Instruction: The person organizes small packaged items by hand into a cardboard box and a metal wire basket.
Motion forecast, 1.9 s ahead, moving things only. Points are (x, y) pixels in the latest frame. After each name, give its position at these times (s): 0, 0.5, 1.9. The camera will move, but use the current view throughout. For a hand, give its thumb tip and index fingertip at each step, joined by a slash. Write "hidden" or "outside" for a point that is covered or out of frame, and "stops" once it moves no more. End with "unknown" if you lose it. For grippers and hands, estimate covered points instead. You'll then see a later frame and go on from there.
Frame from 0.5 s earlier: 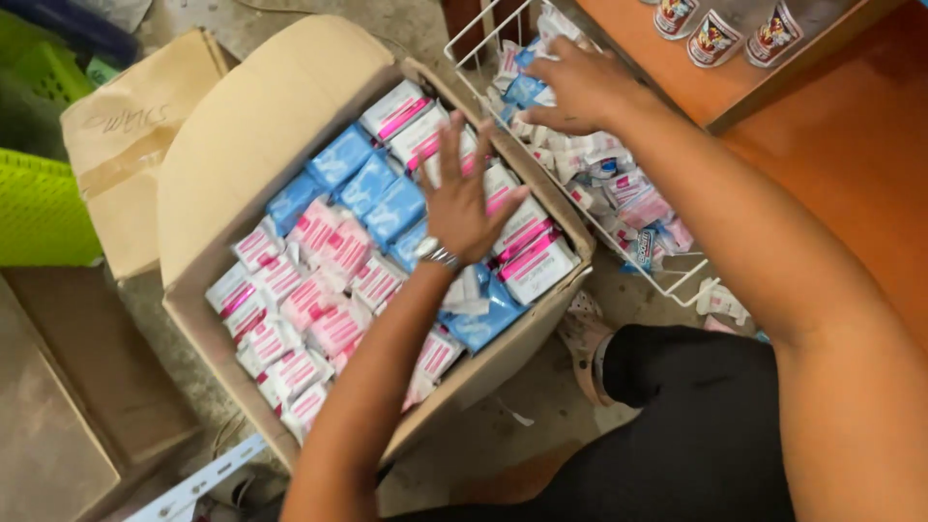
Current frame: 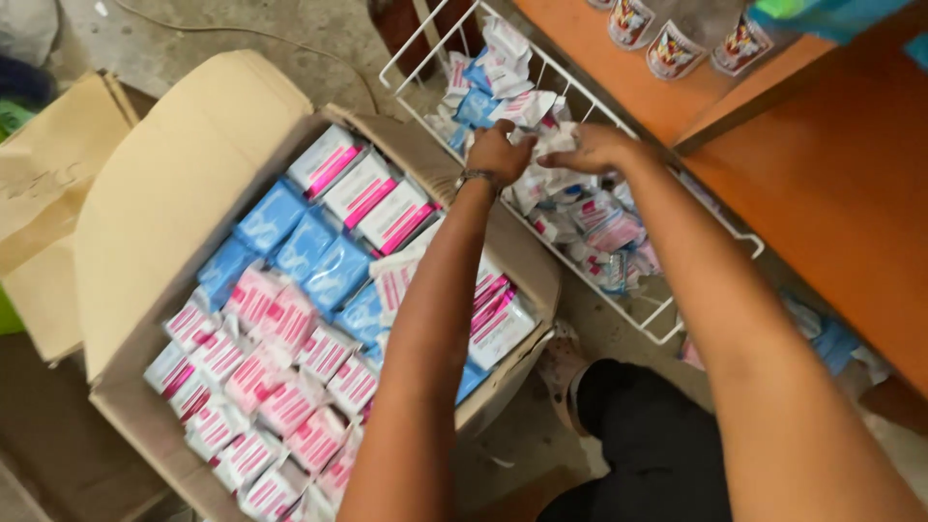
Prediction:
bunch of white soap packets: (548, 157) (546, 158) (570, 138)
left hand: (534, 140)/(510, 126) (535, 152)/(499, 128) (538, 165)/(548, 126)
right hand: (540, 169)/(567, 134) (549, 160)/(601, 137) (582, 160)/(571, 118)

